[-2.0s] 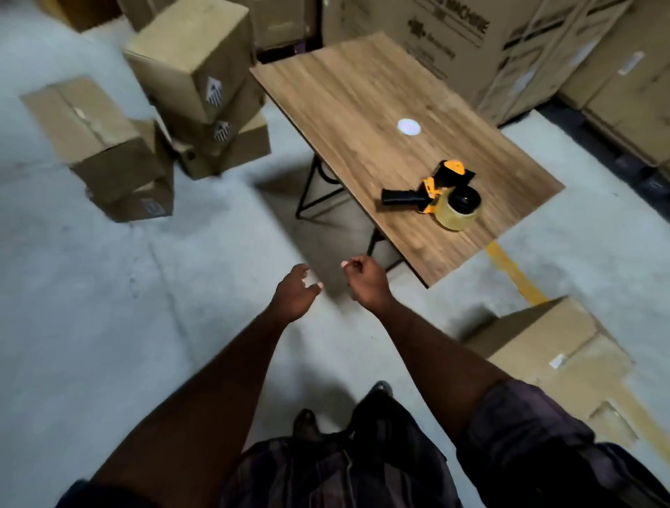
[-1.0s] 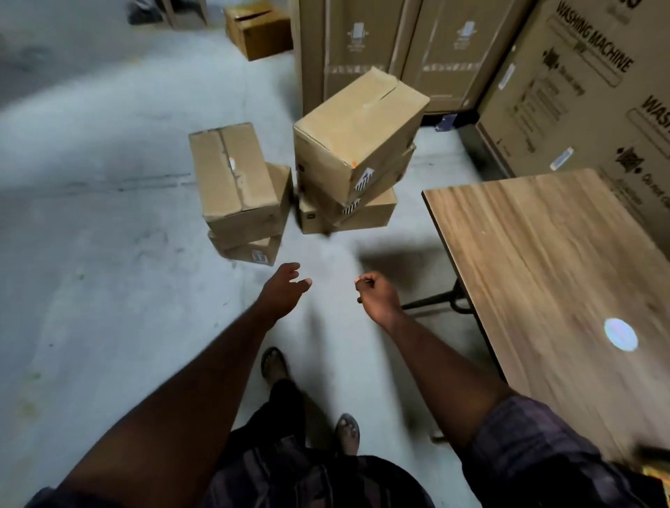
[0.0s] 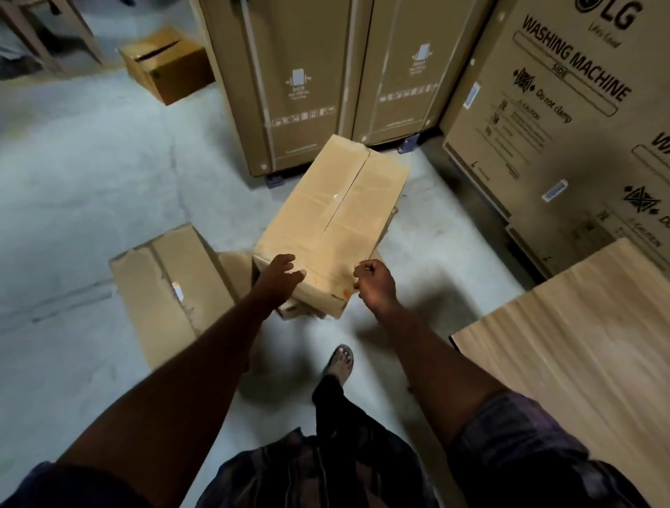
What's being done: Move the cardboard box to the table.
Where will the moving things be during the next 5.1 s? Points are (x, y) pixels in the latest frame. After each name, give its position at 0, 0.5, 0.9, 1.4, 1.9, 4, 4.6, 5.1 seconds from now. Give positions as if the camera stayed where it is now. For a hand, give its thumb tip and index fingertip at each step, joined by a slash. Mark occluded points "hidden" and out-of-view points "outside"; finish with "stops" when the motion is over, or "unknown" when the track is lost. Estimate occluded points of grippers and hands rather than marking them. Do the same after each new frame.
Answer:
long cardboard box with orange corner mark: (333, 222) (333, 222) (333, 222) (335, 223) (338, 225) (497, 352) outside outside
left hand: (302, 274)/(293, 261) (318, 212)/(307, 205) (309, 197)/(294, 187) (316, 190)/(310, 189) (308, 187)/(308, 192) (451, 247)/(457, 260) outside outside
right hand: (355, 268)/(354, 270) (378, 221)/(378, 225) (374, 205)/(389, 217) (364, 213)/(373, 218) (368, 213)/(375, 221) outside/(659, 378) outside outside

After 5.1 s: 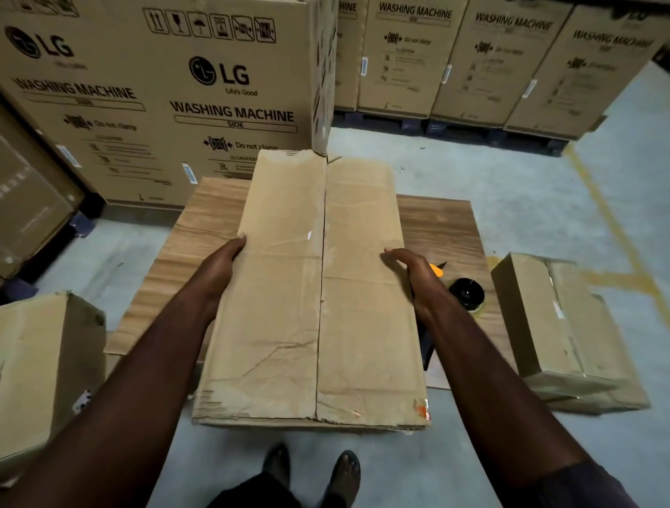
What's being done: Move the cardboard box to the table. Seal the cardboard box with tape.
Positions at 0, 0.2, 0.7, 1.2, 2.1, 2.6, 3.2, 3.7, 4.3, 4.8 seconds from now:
long cardboard box with orange corner mark: (319, 285) (324, 279) (330, 279) (305, 265) (286, 255) (275, 248) (290, 239) (304, 245) stops
orange and black tape dispenser: (450, 296) (450, 296) (450, 296) (450, 296) (450, 296) (450, 296) (450, 296) (450, 296) (454, 306) (512, 305)
left hand: (247, 239)/(263, 248) (263, 233)/(278, 243) (291, 308)/(272, 275) (237, 310)/(248, 284) (209, 306)/(224, 271) (194, 232)/(198, 219) (222, 208)/(231, 195) (243, 215)/(244, 197) stops
right hand: (384, 255)/(378, 252) (385, 258)/(384, 247) (364, 267)/(359, 242) (329, 258)/(343, 238) (364, 184)/(397, 179) (378, 226)/(411, 232) (397, 269)/(423, 277) (442, 253)/(427, 270) (425, 317)/(427, 328) (485, 312)/(487, 309)

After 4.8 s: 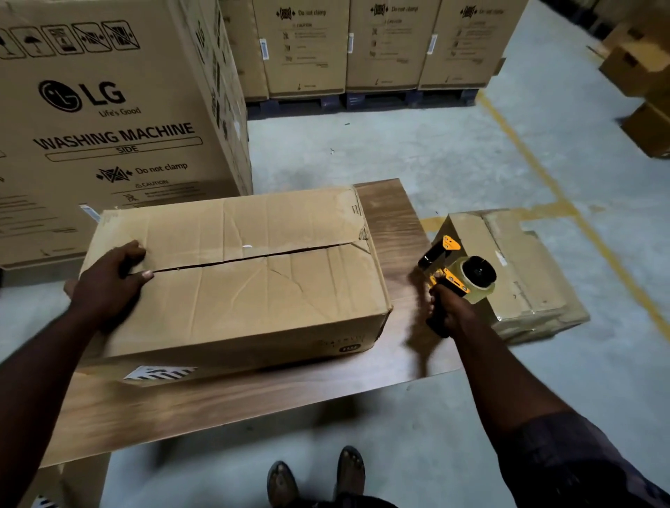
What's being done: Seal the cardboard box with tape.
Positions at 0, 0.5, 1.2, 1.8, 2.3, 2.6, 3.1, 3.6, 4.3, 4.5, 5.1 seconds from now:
long cardboard box with orange corner mark: (232, 281) (285, 291) (292, 300) (292, 300) (292, 300) (292, 300) (292, 300) (290, 290) (281, 295) (276, 297) (290, 291)
orange and black tape dispenser: (456, 279) (441, 152) (252, 213) (272, 234) (245, 261) (199, 262) (177, 256) (199, 259) (185, 263) (224, 255) (260, 252)
left hand: (150, 272)/(141, 251) (194, 281)/(186, 260) (166, 260)/(216, 260) (188, 272)/(221, 290) (199, 321)/(207, 320) (118, 294)/(132, 300) (102, 281)/(116, 288) (145, 290)/(167, 307) (138, 309)/(139, 286) (132, 295)/(141, 283) (224, 303)/(219, 273)
right hand: (432, 295)/(434, 294) (410, 184)/(413, 192) (267, 264)/(269, 252) (285, 283)/(286, 265) (278, 293)/(282, 282) (243, 266)/(247, 247) (213, 267)/(216, 252) (231, 269)/(240, 255) (223, 279)/(237, 269) (260, 266)/(276, 257) (292, 266)/(304, 255)

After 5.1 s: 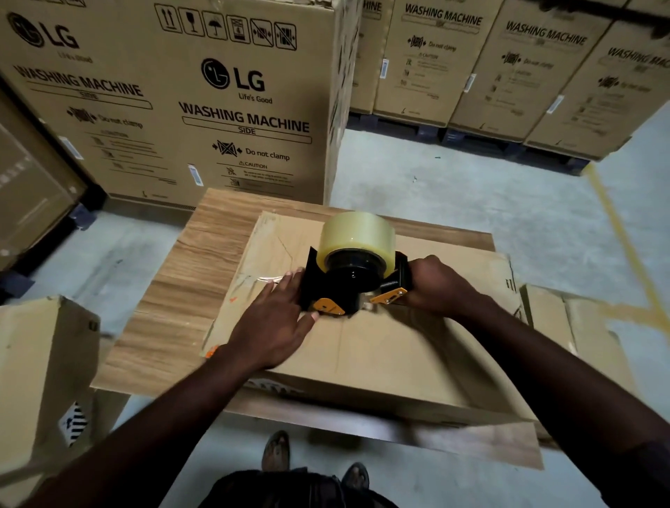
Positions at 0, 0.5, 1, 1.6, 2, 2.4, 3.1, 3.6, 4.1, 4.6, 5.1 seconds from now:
long cardboard box with orange corner mark: (372, 319) (370, 317) (366, 317) (361, 318) (364, 319) (365, 318) (356, 314) stops
orange and black tape dispenser: (354, 271) (437, 286) (439, 288) (497, 300) (524, 306) (547, 305) (589, 312) (584, 322) (560, 328) (560, 366) (532, 388)
left hand: (313, 311)/(312, 279) (323, 309)/(309, 274) (392, 329)/(381, 286) (454, 341)/(438, 303) (454, 343)/(435, 298) (470, 344)/(446, 300) (509, 358)/(493, 313) stops
right hand: (383, 298)/(397, 289) (463, 313)/(485, 308) (473, 310)/(492, 306) (515, 323)/(542, 325) (550, 328)/(573, 331) (570, 331)/(572, 333) (613, 336)/(623, 343) (608, 349)/(615, 353) (579, 355)/(604, 362) (521, 376)/(534, 384) (494, 401)/(495, 416)

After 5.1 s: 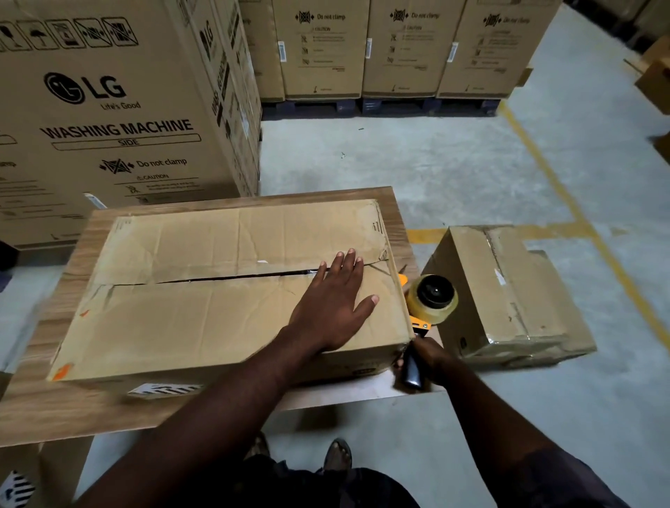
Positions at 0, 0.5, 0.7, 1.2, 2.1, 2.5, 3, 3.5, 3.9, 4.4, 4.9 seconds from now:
long cardboard box with orange corner mark: (236, 293) (231, 294) (233, 295) (228, 292) (236, 293) (234, 294) (232, 293) (234, 296) (211, 311) (195, 313) (173, 316)
orange and black tape dispenser: (424, 317) (382, 309) stops
left hand: (372, 294)/(359, 256) (365, 289)/(360, 257) (362, 294)/(358, 257) (283, 302)/(284, 265) (133, 298)/(139, 264) (137, 303)/(146, 267) (102, 299)/(117, 289) (125, 241)/(129, 237) (96, 257)/(94, 244) (65, 267)/(70, 256) (48, 378)/(26, 348)
right hand: (397, 339)/(399, 353) (372, 247)/(375, 251) (379, 249)/(380, 262) (335, 252)/(352, 226) (249, 287)/(280, 254) (153, 309)/(193, 267) (183, 285)/(236, 254) (46, 345)/(90, 282) (11, 393)/(50, 318) outside/(27, 324) (289, 268)/(338, 255)

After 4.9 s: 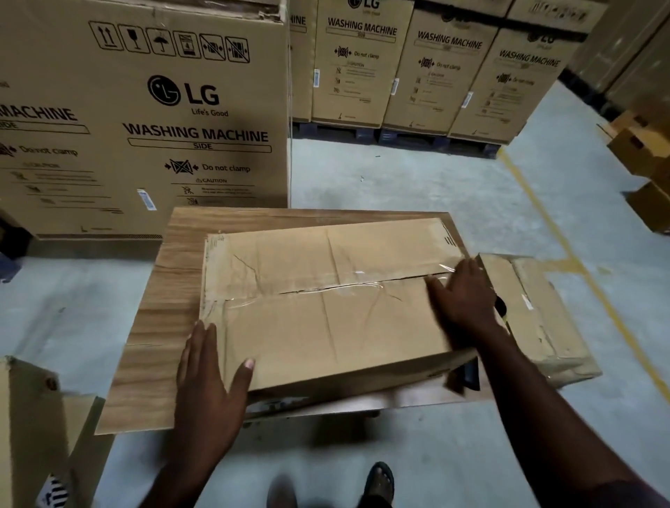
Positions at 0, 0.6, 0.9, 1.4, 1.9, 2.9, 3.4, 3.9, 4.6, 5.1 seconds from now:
long cardboard box with orange corner mark: (337, 309) (337, 287) (333, 287) (345, 286) (325, 279) (353, 266) (372, 252) (373, 252) (378, 254) (382, 254)
left hand: (248, 356)/(213, 329) (398, 299)/(371, 266) (471, 305)/(462, 270) (474, 320)/(467, 273) (415, 335)/(426, 279) (327, 361)/(372, 326) (366, 335)/(371, 309) (368, 334)/(368, 322) (373, 339)/(371, 321) (374, 343)/(370, 317)
right hand: (430, 275)/(463, 267) (439, 277)/(463, 257) (452, 285)/(439, 284) (444, 321)/(449, 316) (464, 322)/(465, 318) (401, 274)/(425, 257) (414, 283)/(444, 267) (384, 360)/(374, 319) (459, 332)/(470, 313) (466, 345)/(460, 356)

